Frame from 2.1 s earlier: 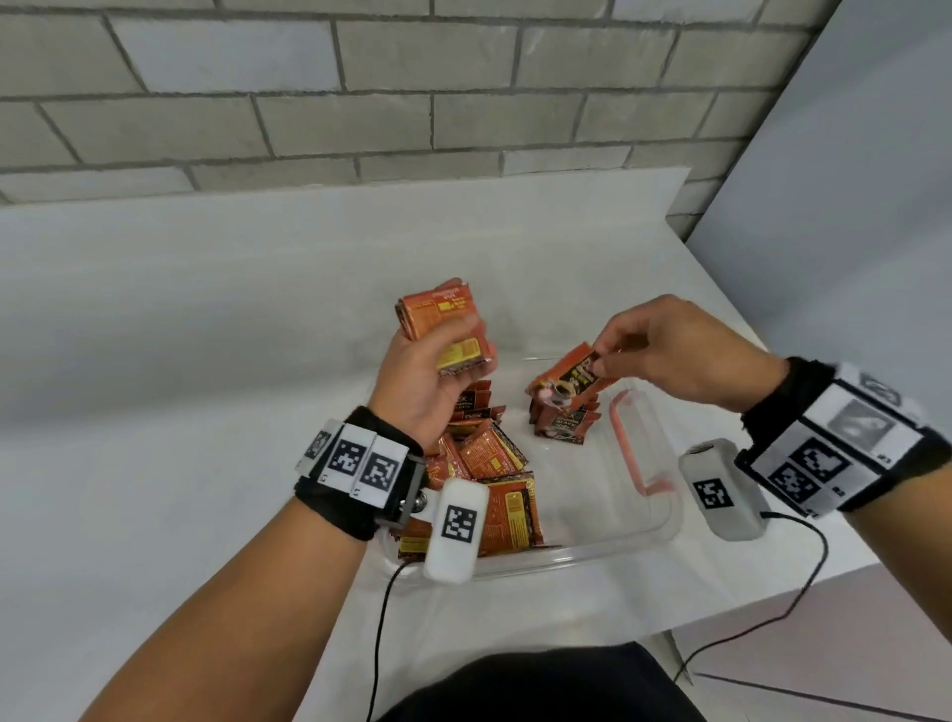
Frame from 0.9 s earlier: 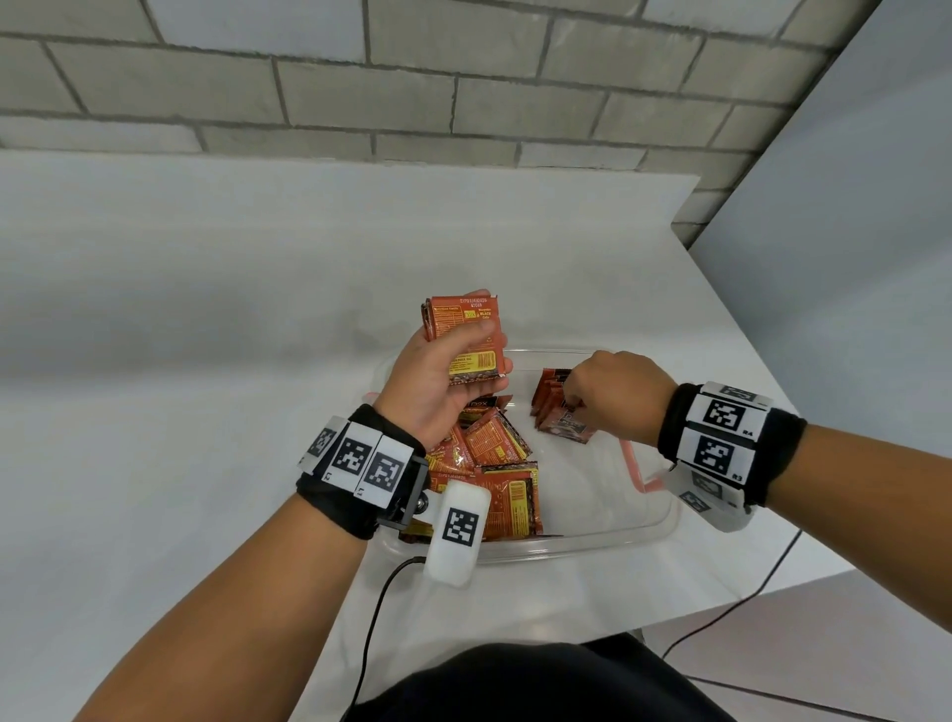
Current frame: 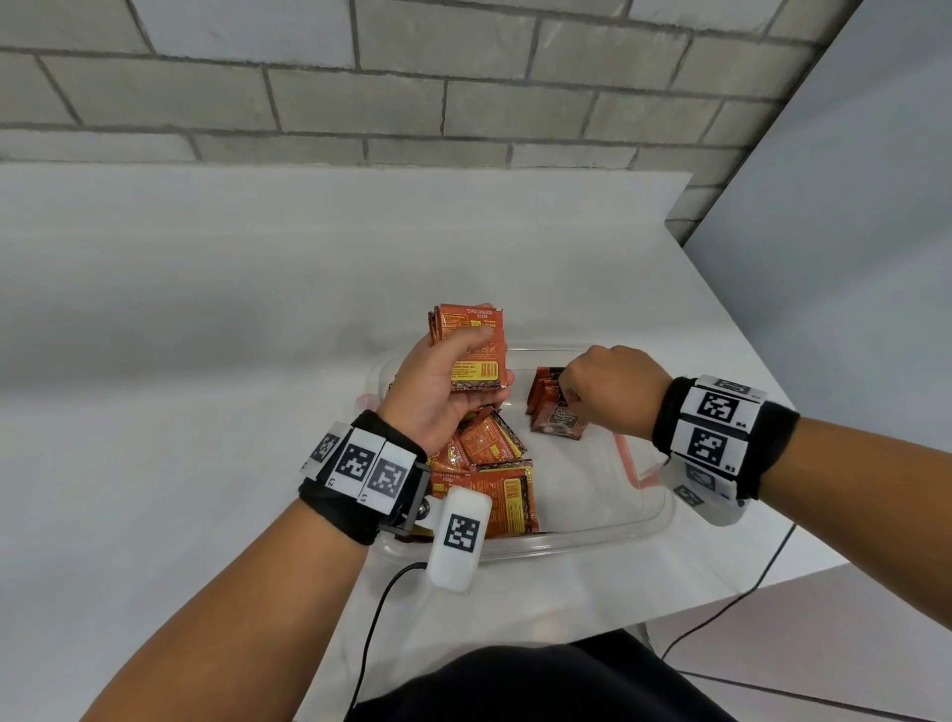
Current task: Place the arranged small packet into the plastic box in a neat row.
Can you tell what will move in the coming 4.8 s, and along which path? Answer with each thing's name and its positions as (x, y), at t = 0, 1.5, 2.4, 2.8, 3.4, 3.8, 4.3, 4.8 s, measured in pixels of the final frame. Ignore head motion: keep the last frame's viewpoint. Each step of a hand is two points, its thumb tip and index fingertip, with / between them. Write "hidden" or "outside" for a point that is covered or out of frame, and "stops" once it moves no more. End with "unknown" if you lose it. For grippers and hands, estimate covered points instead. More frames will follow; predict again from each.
stack of orange coffee packets: (470, 345) (470, 334) (456, 336) (453, 342) (455, 342) (459, 343) (499, 361) (480, 350)
orange and black coffee packet: hidden (526, 354) (571, 367) (563, 423) stops
left hand: (489, 328)/(496, 325) (513, 350)/(520, 319) (486, 328)/(482, 316) (478, 330)/(482, 317) (478, 328)/(481, 319) (474, 329)/(482, 325) (519, 360)/(527, 331) (503, 322)/(515, 328)
right hand: (590, 388)/(591, 398) (547, 379)/(566, 353) (599, 355)/(595, 362) (591, 415)/(583, 420) (587, 413)/(578, 413) (583, 412)/(576, 403) (554, 331)/(555, 302) (548, 365)/(558, 357)

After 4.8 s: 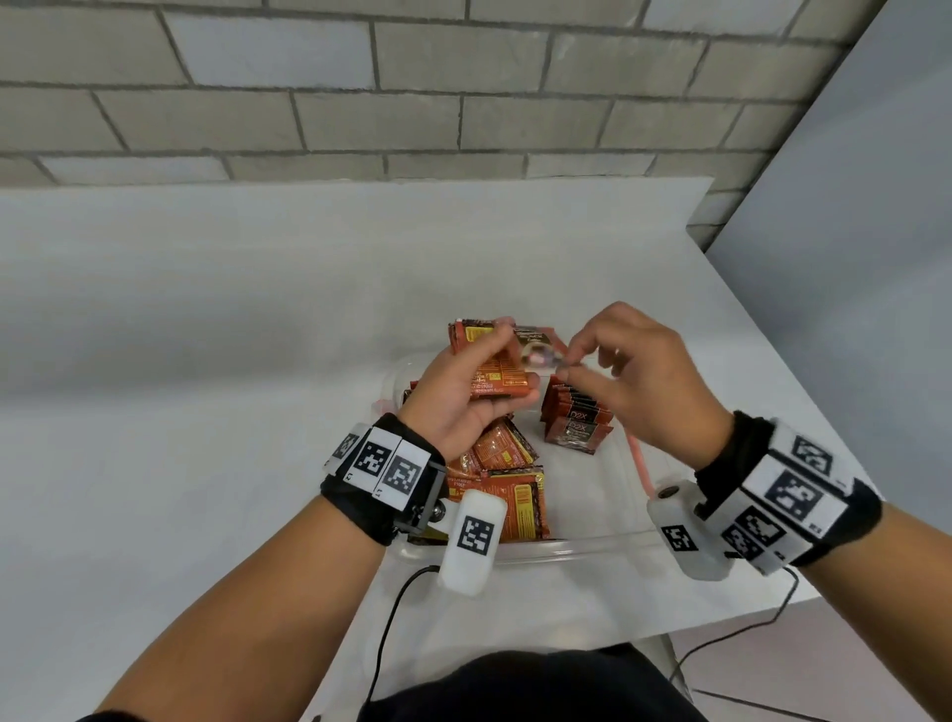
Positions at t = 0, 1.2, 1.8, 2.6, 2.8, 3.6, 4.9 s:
stack of orange coffee packets: (489, 357) (459, 355) (459, 353) (467, 360) (478, 364) (490, 342) (470, 361)
orange and black coffee packet: (540, 351) (572, 435) (571, 437) (572, 436) (577, 438) (577, 438) hidden
orange and black coffee packet: hidden hidden hidden hidden hidden (542, 362) (578, 444)
left hand: (511, 329)/(525, 335) (492, 347)/(490, 340) (491, 345)/(490, 340) (488, 344)/(494, 347) (492, 355)/(499, 350) (532, 368)/(540, 341) (506, 355)/(503, 349)
right hand: (557, 372)/(567, 364) (599, 419)/(602, 424) (602, 418)/(607, 425) (596, 432)/(606, 420) (590, 407)/(605, 398) (549, 413)/(557, 391) (596, 431)/(607, 432)

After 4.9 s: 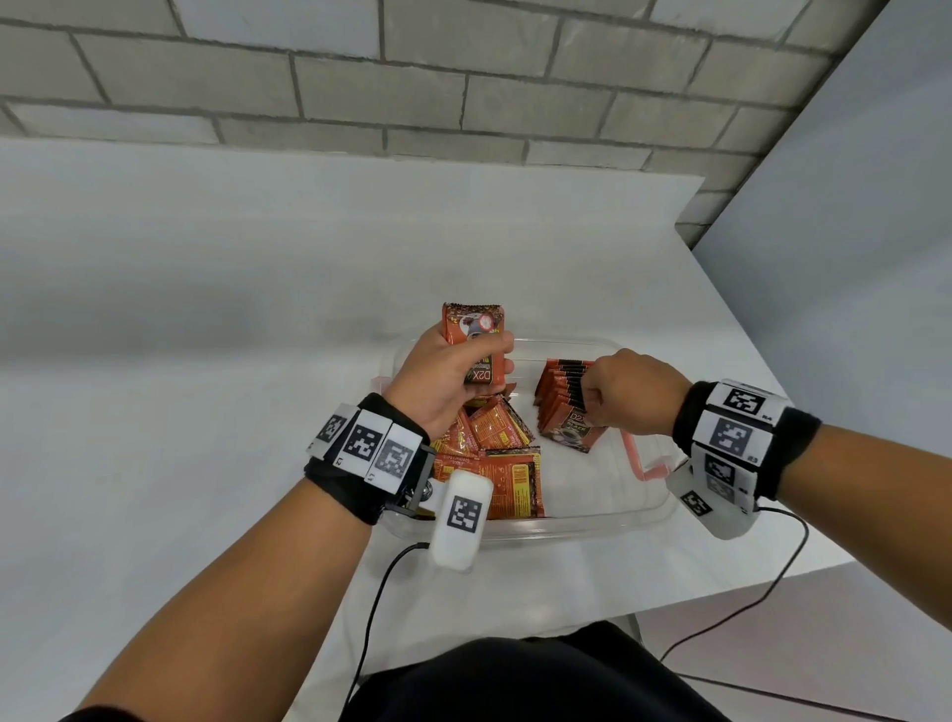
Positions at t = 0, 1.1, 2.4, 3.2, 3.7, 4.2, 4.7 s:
stack of orange coffee packets: (474, 339) (485, 341) (511, 335) (520, 339) (483, 323) stops
orange and black coffee packet: hidden hidden (556, 328) (570, 376) (575, 423) (570, 429) (570, 430)
left hand: (511, 335)/(508, 329) (497, 335)/(506, 328) (554, 323)/(552, 319) (556, 385)/(565, 328) (523, 329)/(515, 316) (521, 329)/(517, 320) (523, 331)/(519, 324)
right hand: (590, 415)/(602, 416) (585, 401)/(596, 389) (557, 345)/(569, 336) (575, 344)/(571, 344) (595, 411)/(596, 408) (598, 416)/(596, 422) (593, 423)/(596, 416)

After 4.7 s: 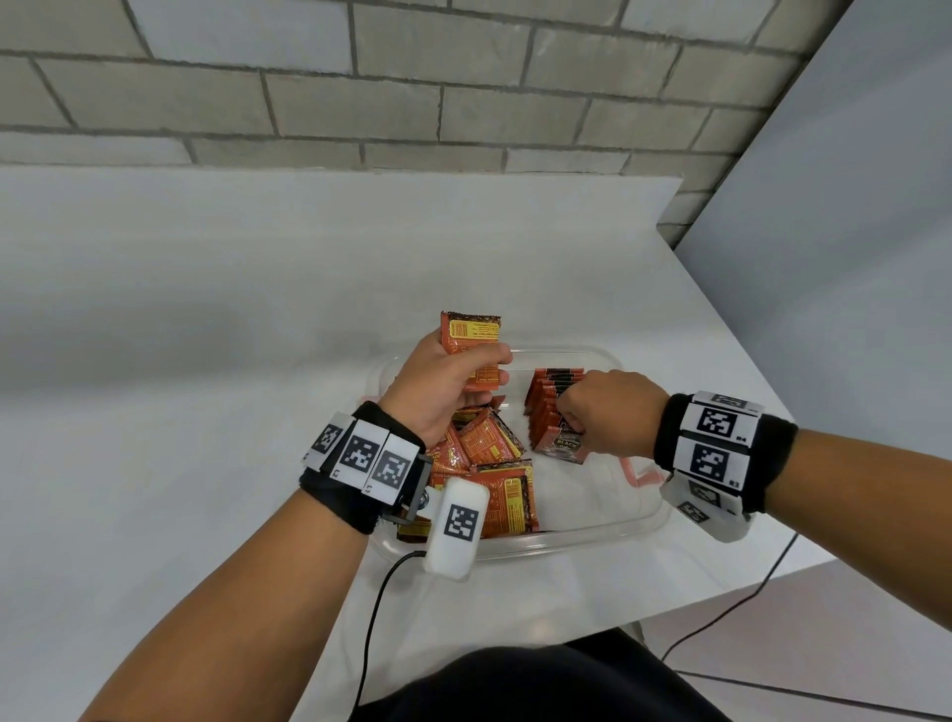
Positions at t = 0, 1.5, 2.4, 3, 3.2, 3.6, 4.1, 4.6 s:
stack of orange coffee packets: (472, 344) (458, 323) (501, 357) (472, 349) (472, 350) (475, 354) stops
orange and black coffee packet: hidden (509, 364) (557, 376) (566, 442) stops
left hand: (509, 345)/(505, 337) (506, 348)/(499, 303) (544, 393)/(537, 367) (505, 340)/(501, 342) (504, 343)/(503, 346) (506, 346)/(504, 347) (504, 344)/(503, 346) (493, 350)/(497, 349)
right hand: (584, 431)/(586, 424) (538, 402)/(536, 392) (565, 354)/(557, 340) (578, 431)/(582, 435) (586, 434)/(589, 445) (582, 430)/(590, 443) (579, 433)/(595, 437) (594, 444)/(597, 421)

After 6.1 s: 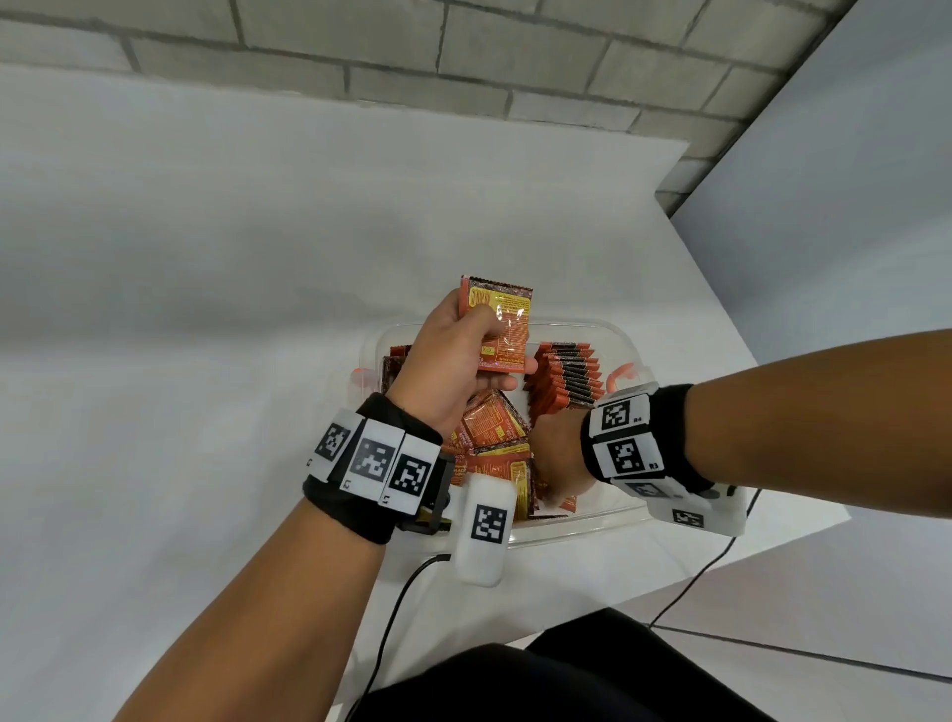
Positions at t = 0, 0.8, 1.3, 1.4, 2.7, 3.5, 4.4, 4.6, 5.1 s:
stack of orange coffee packets: (497, 322) (495, 317) (497, 323) (498, 322) (523, 325) hidden hidden hidden hidden
orange and black coffee packet: (562, 505) (568, 456) (571, 427) (568, 427) (576, 425) (576, 425) hidden hidden hidden
orange and black coffee packet: hidden hidden hidden hidden hidden (598, 321) (587, 437) (583, 436) (575, 436)
left hand: (498, 320)/(509, 303) (496, 315)/(506, 298) (499, 320)/(510, 303) (499, 320)/(512, 303) (532, 326)/(535, 307) (569, 306)/(585, 300) (452, 267)/(457, 263) (377, 343)/(381, 314) (379, 378)/(376, 336)
right hand: (527, 498)/(527, 462) (546, 481)/(569, 470) (588, 409)/(588, 410) (590, 400)/(591, 409) (566, 327)/(563, 305) (602, 364)/(595, 357) (593, 426)/(591, 425) (600, 414)/(600, 421) (602, 408)/(602, 417)

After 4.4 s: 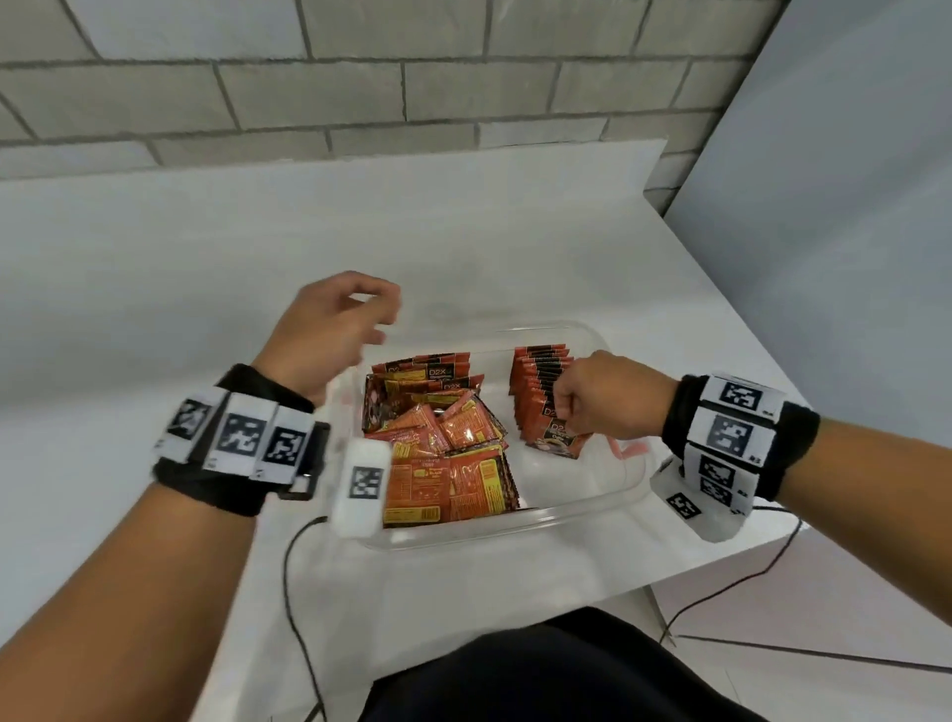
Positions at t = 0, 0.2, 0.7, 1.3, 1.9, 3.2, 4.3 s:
small bunch of orange packets: hidden hidden hidden hidden hidden (498, 413) (423, 484)
left hand: (399, 288)/(406, 284) (349, 363)/(353, 337) (354, 393)/(352, 357) (352, 392)/(351, 358) (352, 393)/(350, 359) (351, 394)/(349, 358) (350, 386)/(342, 352)
right hand: (567, 421)/(565, 420) (574, 409)/(572, 416) (575, 403)/(574, 412) (564, 410)/(570, 409) (553, 409)/(569, 398) (493, 407)/(504, 405) (422, 488)/(414, 463)

